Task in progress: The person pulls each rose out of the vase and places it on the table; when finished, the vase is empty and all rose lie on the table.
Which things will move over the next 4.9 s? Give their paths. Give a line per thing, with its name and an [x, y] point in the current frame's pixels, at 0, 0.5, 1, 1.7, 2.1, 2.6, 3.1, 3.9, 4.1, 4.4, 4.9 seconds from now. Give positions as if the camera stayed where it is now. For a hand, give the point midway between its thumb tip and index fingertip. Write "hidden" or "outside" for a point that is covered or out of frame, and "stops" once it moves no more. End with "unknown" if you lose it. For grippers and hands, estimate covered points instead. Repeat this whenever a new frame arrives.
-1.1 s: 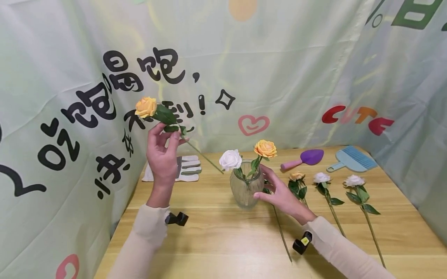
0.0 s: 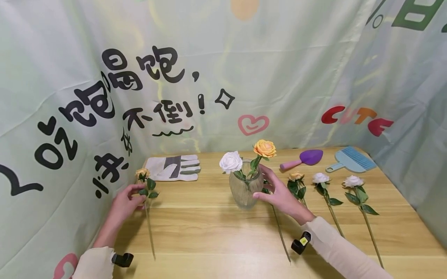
yellow rose: [147, 198] [146, 209] [145, 211] [140, 212] stops
white rose: [240, 177] [240, 177] [240, 177] [240, 177] [240, 177] [240, 177] [244, 177] [241, 168] [237, 165] stops
left hand: [148, 192] [146, 205] [146, 207] [156, 186] [197, 179] [228, 181] [245, 182] [244, 170] [245, 167] stops

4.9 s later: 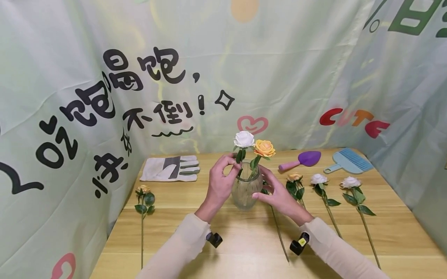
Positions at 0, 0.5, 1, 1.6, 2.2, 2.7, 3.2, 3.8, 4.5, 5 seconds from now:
white rose: [240, 162] [239, 155] [229, 143] [175, 123] [170, 176] [174, 206] [173, 210] [170, 210] [174, 204] [174, 204]
left hand: [244, 166] [247, 157] [238, 145] [187, 125] [175, 175] [178, 204] [178, 210] [175, 210] [179, 185] [221, 166]

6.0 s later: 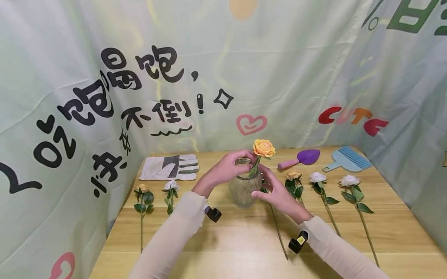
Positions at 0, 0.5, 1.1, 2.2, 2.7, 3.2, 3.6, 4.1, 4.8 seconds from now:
yellow rose: [256, 165] [253, 162] [249, 162] [244, 153] [239, 146] [233, 140] [230, 138] [190, 108] [201, 184]
left hand: [259, 166] [259, 161] [253, 160] [249, 150] [245, 143] [242, 140] [238, 135] [196, 104] [208, 180]

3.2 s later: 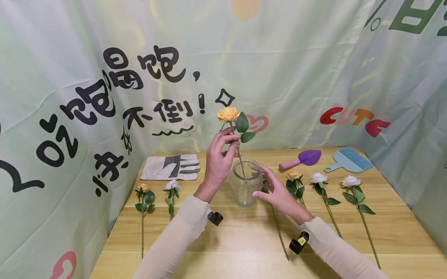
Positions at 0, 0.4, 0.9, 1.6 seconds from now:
yellow rose: [235, 140] [231, 138] [191, 108] [202, 184]
left hand: [243, 140] [239, 135] [198, 104] [209, 180]

